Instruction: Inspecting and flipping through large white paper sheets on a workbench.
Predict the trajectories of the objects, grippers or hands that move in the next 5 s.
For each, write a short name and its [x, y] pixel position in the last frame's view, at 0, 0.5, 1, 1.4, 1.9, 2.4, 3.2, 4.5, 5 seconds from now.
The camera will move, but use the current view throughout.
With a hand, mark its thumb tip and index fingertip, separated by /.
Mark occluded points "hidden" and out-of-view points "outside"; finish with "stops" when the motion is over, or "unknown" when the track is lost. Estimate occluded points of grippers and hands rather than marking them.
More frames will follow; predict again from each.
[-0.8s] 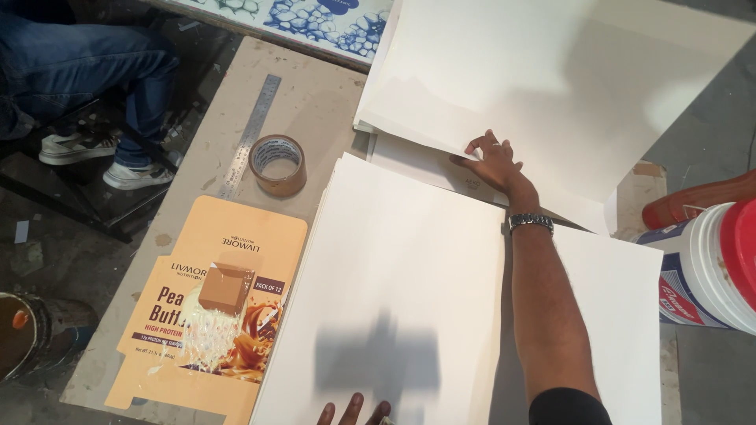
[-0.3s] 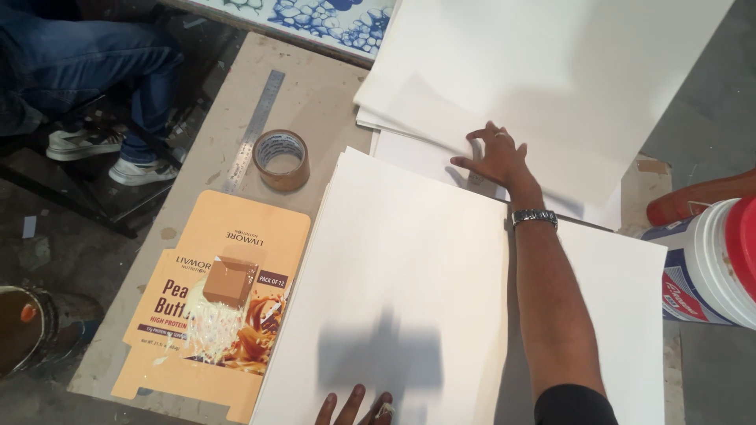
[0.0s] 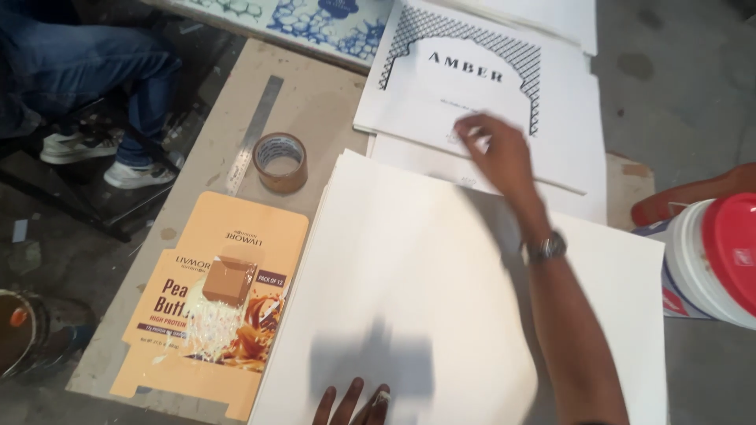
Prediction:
large blank white paper sheet: [455, 325] [477, 339] [479, 352] [452, 345] [456, 338] [451, 340] [457, 335] [461, 332] [478, 340]
left hand: [385, 423]/[377, 396] outside/[389, 388] outside/[322, 419] outside/[332, 413] outside/[302, 424] outside/[285, 380] [234, 311]/[215, 283] [204, 336]/[215, 306] [325, 204]/[334, 184]
right hand: [459, 133]/[459, 125] [390, 275]/[398, 233] [394, 284]/[406, 234] [455, 213]/[478, 182] [443, 209]/[467, 179] [442, 205]/[465, 175] [411, 265]/[424, 242] [397, 307]/[418, 265] [393, 324]/[410, 270]

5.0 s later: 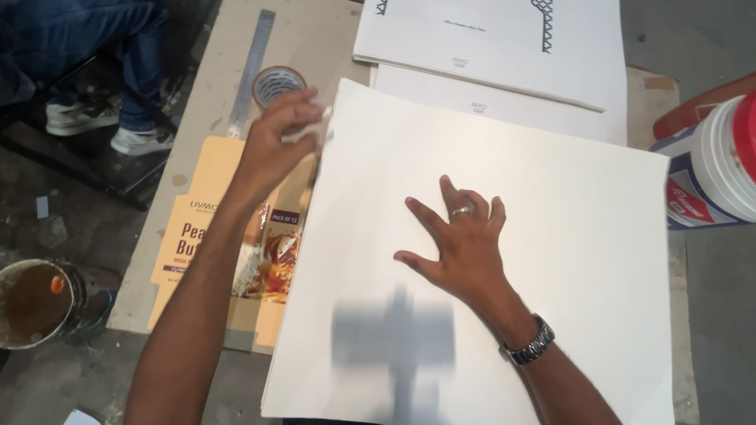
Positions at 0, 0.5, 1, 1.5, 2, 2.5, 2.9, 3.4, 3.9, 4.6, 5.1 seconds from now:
large blank white paper sheet: [484, 266] [489, 271] [492, 273] [495, 268] [504, 269] [507, 271] [494, 269] [481, 261] [483, 263] [480, 267] [487, 275]
left hand: [316, 142]/[323, 120] [342, 119]/[335, 81] [342, 109]/[341, 80] [347, 99]/[349, 83] [340, 92]/[352, 81] [332, 118]/[345, 110] [304, 220]/[322, 212] [277, 390]/[283, 384] [276, 388]/[278, 380] outside [313, 123]/[348, 99]
right hand: [397, 259]/[410, 204] [398, 262]/[413, 204] [399, 260]/[412, 204] [402, 256]/[415, 201] [404, 254]/[418, 201] [405, 256]/[419, 200] [405, 255]/[420, 201] [410, 258]/[426, 206] [412, 256]/[427, 205] [413, 256]/[429, 206] [409, 259]/[422, 206]

